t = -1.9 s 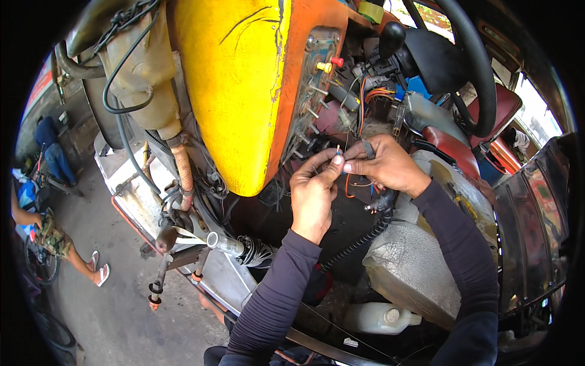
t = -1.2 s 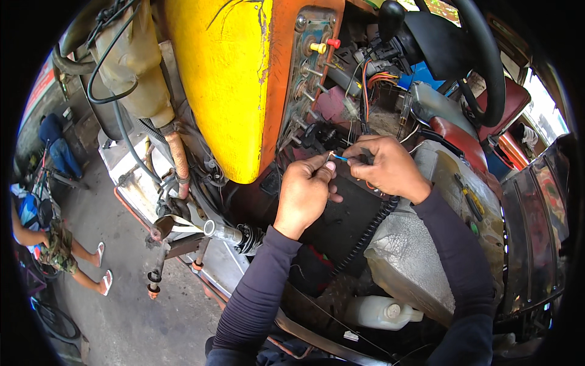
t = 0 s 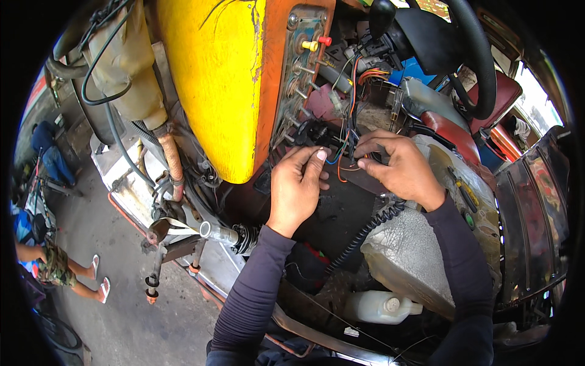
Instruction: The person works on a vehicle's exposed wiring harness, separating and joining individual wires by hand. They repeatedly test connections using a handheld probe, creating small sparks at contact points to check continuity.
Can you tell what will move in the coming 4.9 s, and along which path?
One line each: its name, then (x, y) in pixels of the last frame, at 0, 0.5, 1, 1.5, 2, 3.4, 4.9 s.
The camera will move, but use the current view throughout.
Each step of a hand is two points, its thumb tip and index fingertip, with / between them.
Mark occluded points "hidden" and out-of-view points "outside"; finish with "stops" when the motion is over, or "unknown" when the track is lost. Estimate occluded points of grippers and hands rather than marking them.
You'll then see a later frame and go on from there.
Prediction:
black test light probe with coiled cord: (388, 163) (380, 165) (375, 167) (408, 159) (441, 121) (391, 227) (385, 215)
left hand: (322, 153)/(325, 153) (328, 158)/(330, 157) (335, 158)/(333, 158) (323, 151)/(330, 156) (308, 160)/(316, 161) (312, 150)/(320, 153) (315, 152)/(323, 155)
right hand: (363, 164)/(361, 155) (354, 152)/(357, 148) (345, 152)/(347, 149) (398, 133)/(391, 129) (404, 97)/(406, 74) (384, 184)/(368, 184) (368, 178)/(366, 164)

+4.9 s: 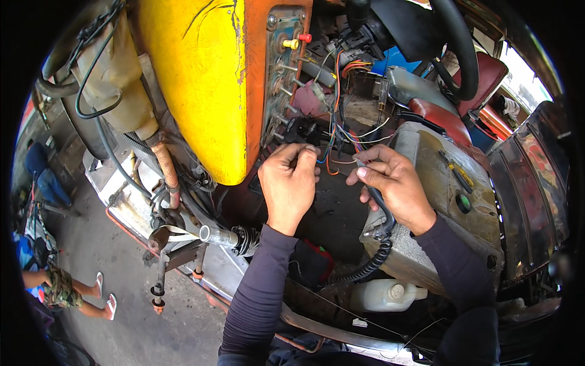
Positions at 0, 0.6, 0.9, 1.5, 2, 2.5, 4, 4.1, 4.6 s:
black test light probe with coiled cord: (380, 203) (372, 211) (375, 216) (413, 184) (412, 179) (409, 208) (409, 204) (411, 209) (403, 207)
right hand: (360, 169)/(357, 155) (342, 185)/(338, 164) (344, 186)/(337, 173) (401, 149)/(395, 141) (397, 142)/(391, 136) (385, 180)/(380, 167) (387, 179)/(381, 165) (385, 183)/(380, 164) (380, 179)/(377, 168)

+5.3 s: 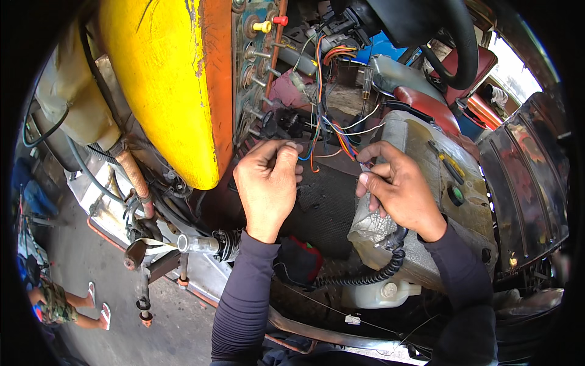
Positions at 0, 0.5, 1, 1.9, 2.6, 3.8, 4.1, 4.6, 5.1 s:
black test light probe with coiled cord: (391, 212) (425, 184) (389, 58) (400, 210) (381, 200) (361, 212) (386, 211) (402, 69) (362, 237)
right hand: (362, 176)/(360, 158) (394, 126)/(387, 98) outside (367, 166)/(349, 154) (348, 160)/(343, 141) (326, 178)/(324, 172) (346, 153)/(336, 131) outside (330, 197)/(319, 172)

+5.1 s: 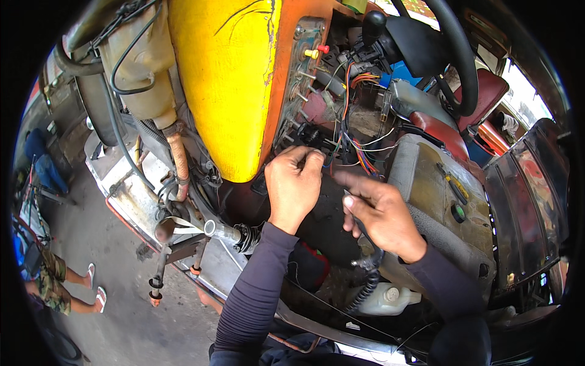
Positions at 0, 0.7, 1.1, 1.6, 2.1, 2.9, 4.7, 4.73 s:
black test light probe with coiled cord: (371, 238) (364, 224) (365, 221) (378, 210) (379, 207) (395, 165) (384, 235) (383, 235)
multicolored wiring harness: (348, 139) (346, 138) (347, 137) (346, 136) (346, 137) (344, 128) (347, 136) (347, 136)
left hand: (311, 153)/(316, 157) (313, 154)/(318, 159) (311, 155)/(317, 158) (315, 155)/(317, 159) (311, 155)/(316, 159) (316, 156)/(321, 153) (319, 162)/(313, 154) (320, 164)/(313, 155)
right hand: (346, 200)/(338, 179) (342, 189)/(341, 172) (344, 185)/(344, 175) (360, 169)/(357, 159) (360, 168)/(358, 165) (349, 145)/(348, 141) (375, 205)/(368, 208) (374, 205)/(366, 208)

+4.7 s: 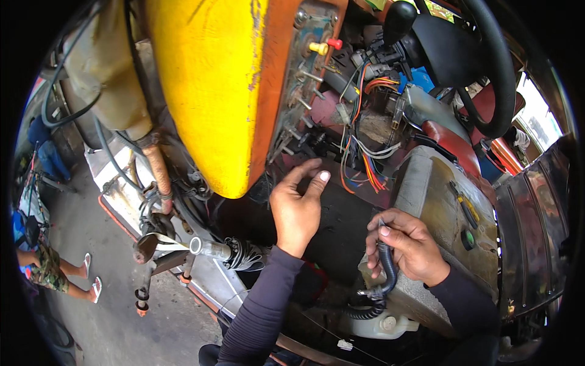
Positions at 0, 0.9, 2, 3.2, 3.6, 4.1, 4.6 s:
black test light probe with coiled cord: (388, 262) (342, 296) (402, 208) (407, 214) (406, 214) (402, 209) (400, 209)
thin gray wire with stripped tip: hidden (298, 258) (329, 187) (360, 181) stops
left hand: (325, 174)/(318, 163) (301, 259)/(304, 245) (331, 193)/(329, 185) (353, 190)/(356, 179) (356, 188)/(361, 173) stops
right hand: (382, 228)/(373, 230) (310, 285)/(306, 284) (403, 173)/(392, 176) (393, 183)/(388, 171) (390, 185)/(384, 169) (384, 180)/(379, 168) (383, 178)/(378, 170)

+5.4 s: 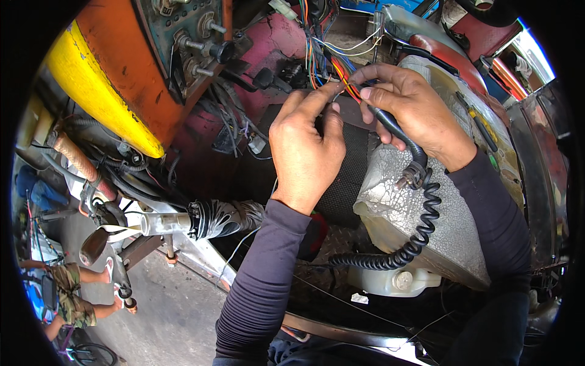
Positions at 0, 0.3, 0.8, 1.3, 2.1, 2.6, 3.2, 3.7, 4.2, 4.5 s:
black test light probe with coiled cord: (398, 131) (402, 126) (406, 94) (394, 91) (400, 87) (372, 159) (369, 155) (402, 149) (417, 139) (423, 136)
multicolored wiring harness: (329, 59) (331, 57) (322, 49) (319, 51) (323, 49) (327, 55) (322, 54) (325, 52) stops
thin gray wire with stripped tip: (335, 98) (331, 97) (320, 99) (311, 99) (307, 97) (297, 99) (298, 99) (305, 102) (307, 115) (331, 123)
left hand: (331, 109)/(336, 85) (326, 112)/(330, 91) (316, 113)/(320, 95) (308, 108)/(310, 92) (307, 105)/(307, 89) (299, 104)/(299, 89) (299, 105)/(298, 91) (305, 111)/(306, 97) (309, 124)/(307, 116) (328, 127)/(330, 124)
right hand: (365, 91)/(355, 85) (369, 84)/(360, 74) (351, 72)/(337, 67) (339, 77)/(327, 74) (345, 66)/(329, 58) (337, 124)/(337, 110) (332, 125)/(325, 110) (364, 112)/(361, 102) (379, 99)/(373, 93) (383, 96)/(378, 90)

